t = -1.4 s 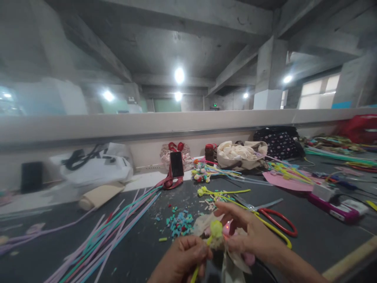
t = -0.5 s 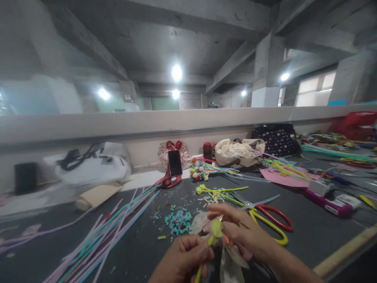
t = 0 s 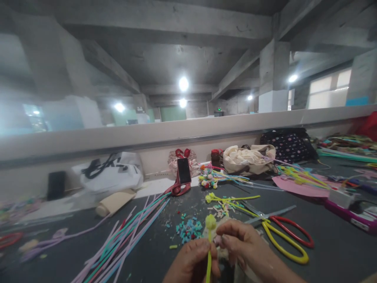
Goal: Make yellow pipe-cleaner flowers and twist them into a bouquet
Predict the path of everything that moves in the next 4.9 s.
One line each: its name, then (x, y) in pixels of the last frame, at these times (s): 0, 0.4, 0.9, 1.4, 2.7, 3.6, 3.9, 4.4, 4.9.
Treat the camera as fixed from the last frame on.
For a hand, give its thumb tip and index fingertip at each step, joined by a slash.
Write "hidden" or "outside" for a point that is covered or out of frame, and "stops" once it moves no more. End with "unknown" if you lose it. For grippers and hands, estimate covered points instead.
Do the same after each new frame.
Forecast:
yellow pipe-cleaner flower: (210, 224) (209, 221) (218, 219) (209, 232) (211, 205) (173, 205) (124, 195) (168, 199) (176, 205)
left hand: (214, 243)/(218, 261) (211, 241)/(213, 267) (213, 240)/(214, 254) (212, 241)/(213, 241) (215, 244)/(213, 258) (187, 218)/(190, 223) (136, 203)/(138, 204) (169, 223)/(169, 228) (180, 227)/(174, 240)
right hand: (219, 238)/(217, 238) (213, 238)/(212, 251) (215, 234)/(219, 246) (214, 244)/(217, 256) (224, 233)/(226, 244) (208, 261)/outside (229, 265)/(242, 281) outside (221, 276)/outside

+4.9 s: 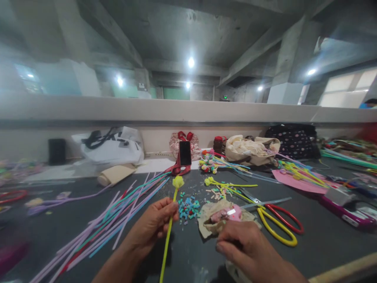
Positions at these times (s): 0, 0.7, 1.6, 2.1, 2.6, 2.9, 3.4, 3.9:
yellow pipe-cleaner flower: (178, 182) (197, 196) (220, 225) (219, 226) (225, 234) (225, 233) (214, 222) (216, 221)
left hand: (181, 203)/(175, 214) (195, 215)/(188, 225) (211, 253)/(208, 268) (218, 253)/(215, 258) (216, 261)/(217, 272) (218, 258)/(217, 270) (215, 244)/(211, 253) (211, 234)/(213, 251)
right hand: (218, 249)/(219, 258) (211, 226)/(208, 224) (218, 237)/(211, 225) (220, 240)/(209, 222) (227, 263)/(217, 238) (222, 253)/(217, 239) (224, 215)/(213, 208) (222, 218)/(218, 212)

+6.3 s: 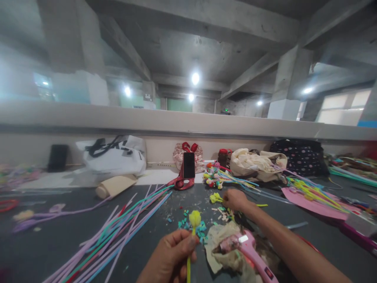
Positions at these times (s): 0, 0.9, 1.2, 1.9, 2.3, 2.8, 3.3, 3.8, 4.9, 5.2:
yellow pipe-cleaner flower: (195, 219) (164, 205) (136, 240) (126, 254) (121, 274) outside (117, 281) (116, 278) (121, 272) (113, 272)
yellow pipe-cleaner flower: (216, 197) (187, 173) (165, 212) (151, 229) (145, 244) (146, 245) (146, 245) (146, 245) (153, 237) (155, 219)
yellow pipe-cleaner flower: (213, 199) (191, 181) (165, 217) (149, 240) (140, 253) stops
left hand: (198, 234)/(192, 246) (167, 221)/(167, 233) (137, 263)/(138, 274) (124, 280)/outside outside outside unknown
right hand: (223, 201)/(222, 198) (202, 189)/(203, 201) (170, 239)/(170, 248) (145, 257)/(151, 267) (153, 262)/(145, 274) (168, 253)/(161, 249) (183, 228)/(181, 222) (155, 276)/(151, 279) (165, 253)/(165, 265) (166, 243)/(169, 254)

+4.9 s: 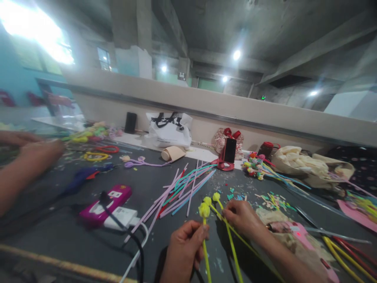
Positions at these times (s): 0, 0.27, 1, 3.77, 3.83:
yellow pipe-cleaner flower: (204, 211) (204, 209) (218, 202) hidden hidden
yellow pipe-cleaner flower: (216, 197) (224, 185) (225, 193) (273, 240) hidden
left hand: (207, 224)/(207, 238) (208, 223)/(209, 235) (227, 218)/(226, 222) unknown
right hand: (225, 211)/(226, 219) (233, 205)/(236, 212) (231, 222)/(231, 226) (271, 273)/(267, 276) unknown

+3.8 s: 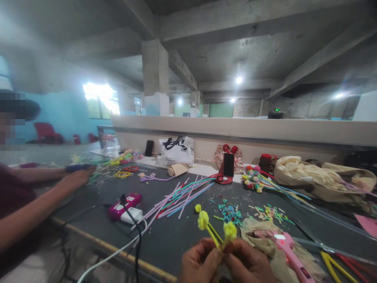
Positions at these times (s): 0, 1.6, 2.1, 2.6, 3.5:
yellow pipe-cleaner flower: hidden (211, 214) (215, 229) (220, 247) (206, 222)
yellow pipe-cleaner flower: hidden hidden hidden (220, 228) (203, 210)

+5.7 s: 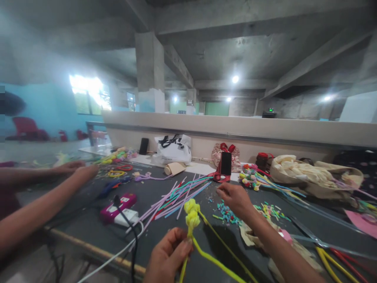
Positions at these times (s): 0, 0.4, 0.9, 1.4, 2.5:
yellow pipe-cleaner flower: (193, 220) (212, 215) (213, 222) (212, 226) (205, 226)
yellow pipe-cleaner flower: (190, 208) (207, 203) (204, 210) (199, 221) (194, 219)
left hand: (196, 238)/(191, 244) (211, 229)/(206, 238) (210, 239)/(207, 238) (208, 242)/(206, 237) (206, 234)/(202, 234)
right hand: (220, 194)/(215, 192) (211, 236)/(212, 235) (211, 234)/(211, 244) (209, 245)/(211, 251) (221, 239)/(218, 252)

